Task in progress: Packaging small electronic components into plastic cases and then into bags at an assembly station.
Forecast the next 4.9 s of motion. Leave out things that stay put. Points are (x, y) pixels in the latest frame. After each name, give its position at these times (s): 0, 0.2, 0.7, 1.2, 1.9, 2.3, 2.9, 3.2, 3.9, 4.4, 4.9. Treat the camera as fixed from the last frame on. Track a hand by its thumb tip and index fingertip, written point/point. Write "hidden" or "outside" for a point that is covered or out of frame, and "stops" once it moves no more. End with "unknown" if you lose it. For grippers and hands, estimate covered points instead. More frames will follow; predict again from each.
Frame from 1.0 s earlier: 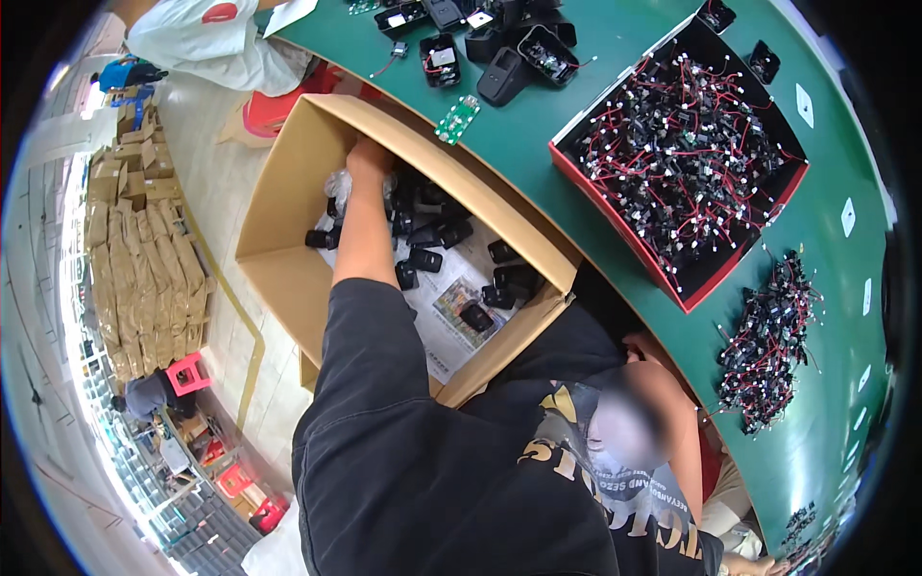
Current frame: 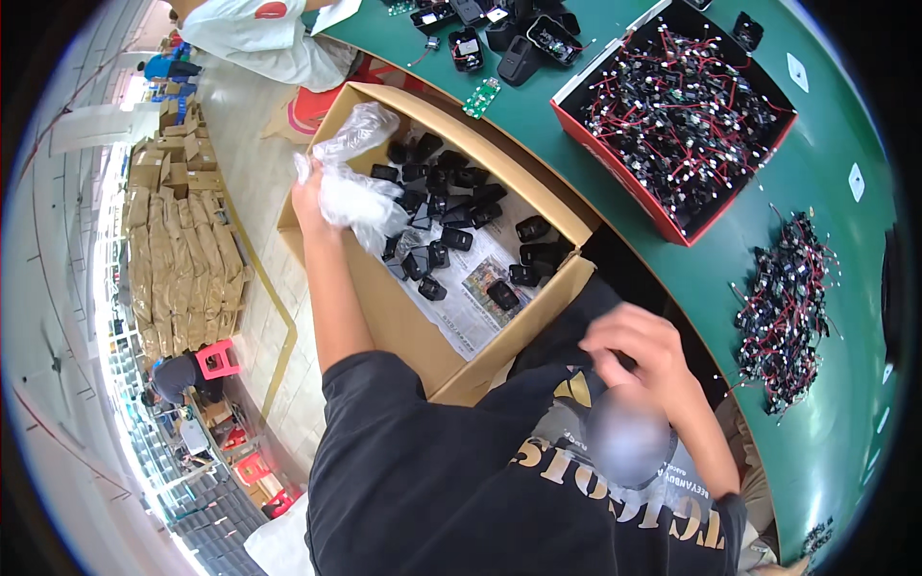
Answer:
crumpled bunch of clear plastic bags: (357, 204) (390, 237) (488, 303) (505, 322) (405, 237) (376, 224) (349, 228) (426, 238) (557, 267) (500, 247) (533, 290)
small clear plastic bag: (360, 131) (408, 148) (518, 228) (568, 267) (573, 274) (556, 284) (561, 274) (536, 256) (589, 290) (565, 305) (587, 307)
left hand: (319, 166)/(326, 162) (359, 183)/(363, 176) (500, 253)/(495, 238) (520, 321)/(503, 288) (392, 228)/(387, 222) (357, 211)/(357, 198) (344, 199)/(342, 190) (365, 203)/(396, 190) (527, 237)/(512, 204) (488, 229)/(465, 214) (533, 274)/(544, 263)
right hand: (602, 351)/(591, 350) (509, 199)/(507, 180) (557, 227)/(544, 224) (586, 272)/(571, 267) (595, 280)/(579, 271) (581, 285)/(565, 278) (585, 278)/(574, 275) (553, 300)/(543, 307) (569, 275)/(565, 251) (559, 298)/(551, 273) (584, 292)/(561, 266)

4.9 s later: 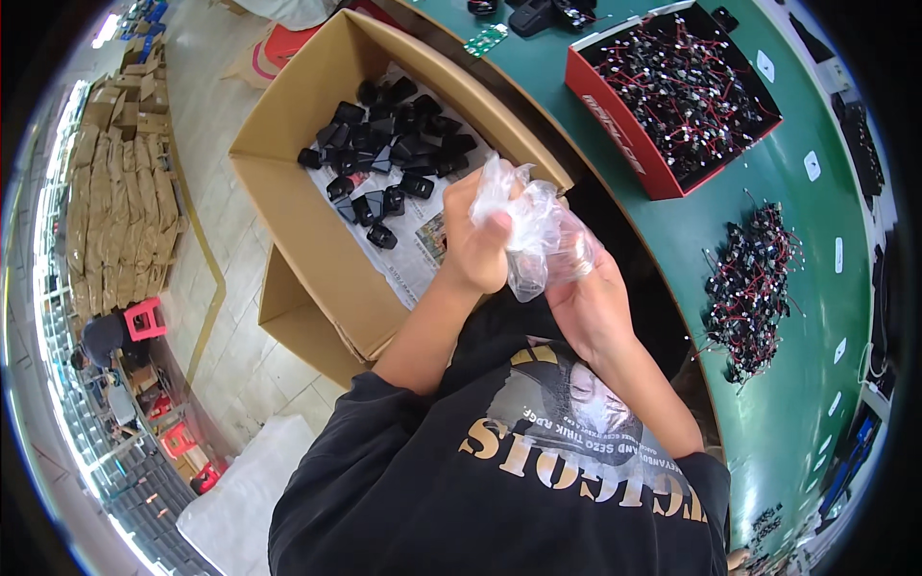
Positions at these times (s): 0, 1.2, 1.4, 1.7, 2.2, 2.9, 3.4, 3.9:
crumpled bunch of clear plastic bags: (519, 223) (525, 280) (423, 295) (472, 271) (437, 232) (518, 246) (550, 249) (530, 246)
small clear plastic bag: (568, 251) (566, 279) (544, 229) (538, 238) (544, 237) (555, 272) (570, 259) (552, 234)
left hand: (519, 207)/(534, 196) (520, 242)/(531, 216) (415, 250)/(396, 196) (481, 225)/(451, 190) (433, 178)/(405, 183) (493, 203)/(534, 189) (573, 264)/(578, 172) (551, 252)/(579, 216)
right hand: (569, 234)/(542, 209) (526, 292)/(529, 228) (543, 259)/(543, 203) (506, 261)/(503, 206) (530, 269)/(530, 209) (515, 287)/(513, 226) (537, 279)/(538, 223) (552, 255)/(556, 229)

